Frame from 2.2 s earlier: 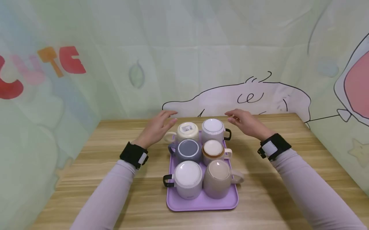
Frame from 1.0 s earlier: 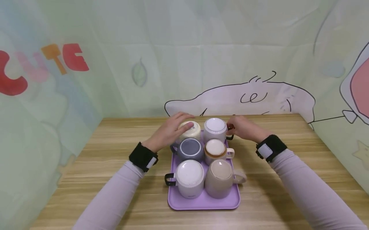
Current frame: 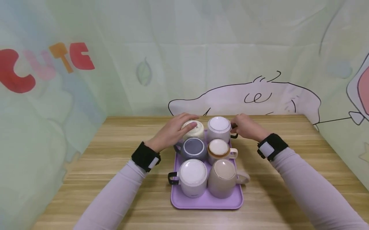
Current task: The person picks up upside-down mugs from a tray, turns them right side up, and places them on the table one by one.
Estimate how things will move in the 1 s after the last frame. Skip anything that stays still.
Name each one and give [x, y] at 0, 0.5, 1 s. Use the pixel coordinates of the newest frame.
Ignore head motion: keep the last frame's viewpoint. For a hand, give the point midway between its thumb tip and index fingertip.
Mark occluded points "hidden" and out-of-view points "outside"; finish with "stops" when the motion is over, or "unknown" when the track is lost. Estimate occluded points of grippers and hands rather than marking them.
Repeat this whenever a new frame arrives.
white ribbed mug with black rim and handle: [219, 128] [223, 121] hidden
right hand: [223, 131] [228, 123] unknown

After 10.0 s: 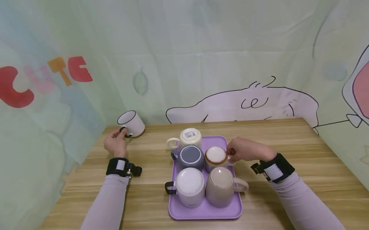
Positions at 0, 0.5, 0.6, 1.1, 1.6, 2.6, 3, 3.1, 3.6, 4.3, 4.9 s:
small cream ribbed mug with brown base: [217, 158] [217, 158] [217, 158] [217, 158] [217, 158] [217, 157] [217, 153] [217, 151] [215, 141] [210, 123] [210, 116]
left hand: [119, 129] [122, 128] [122, 128] [122, 129] [119, 126] [150, 114] [163, 116] [165, 116] [168, 117] [175, 121] [184, 125]
right hand: [222, 160] [222, 160] [222, 160] [222, 160] [222, 160] [222, 157] [223, 152] [224, 151] [220, 143] [213, 132] [210, 127]

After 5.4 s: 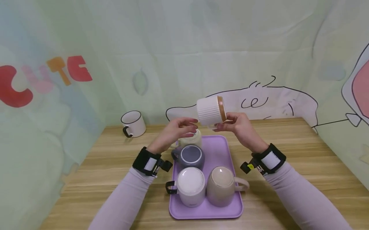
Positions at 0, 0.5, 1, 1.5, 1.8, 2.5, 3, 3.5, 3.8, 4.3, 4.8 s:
small cream ribbed mug with brown base: [211, 111] [208, 110] [208, 108] [212, 109] [209, 109] [210, 110] [208, 110] [197, 107] [188, 106] [174, 104] [169, 104]
left hand: [189, 125] [195, 129] [197, 126] [196, 124] [195, 123] [192, 121] [188, 120] [179, 117] [171, 116] [159, 116] [153, 116]
right hand: [208, 123] [204, 122] [203, 120] [203, 124] [202, 124] [202, 128] [205, 130] [212, 130] [218, 140] [230, 168] [230, 179]

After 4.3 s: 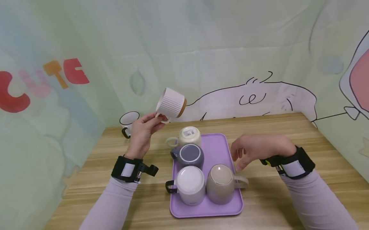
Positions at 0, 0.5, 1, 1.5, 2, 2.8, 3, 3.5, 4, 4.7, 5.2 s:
small cream ribbed mug with brown base: [171, 104] [166, 104] [159, 105] [156, 104] [156, 110] [155, 119] [154, 121] [156, 121] [159, 123] stops
left hand: [156, 116] [151, 117] [145, 116] [142, 114] [145, 120] [147, 127] [147, 128] [148, 129] [150, 129] [149, 128] [146, 123]
right hand: [228, 166] [229, 177] stops

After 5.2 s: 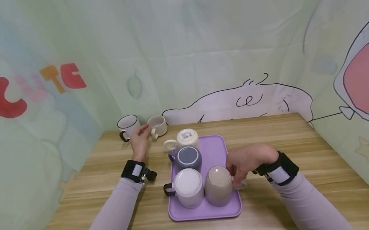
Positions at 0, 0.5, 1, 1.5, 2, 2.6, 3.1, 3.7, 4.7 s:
large glossy taupe mug: [219, 186] [219, 186] [218, 182] [219, 179] [219, 177] [218, 170] [215, 151] [210, 131] [207, 112]
left hand: [143, 126] [148, 125] [152, 126] [153, 126] [153, 127] [151, 126] [155, 122] [166, 123] [190, 134]
right hand: [228, 181] [228, 180] [226, 172] [225, 170] [224, 167] [225, 161] unknown

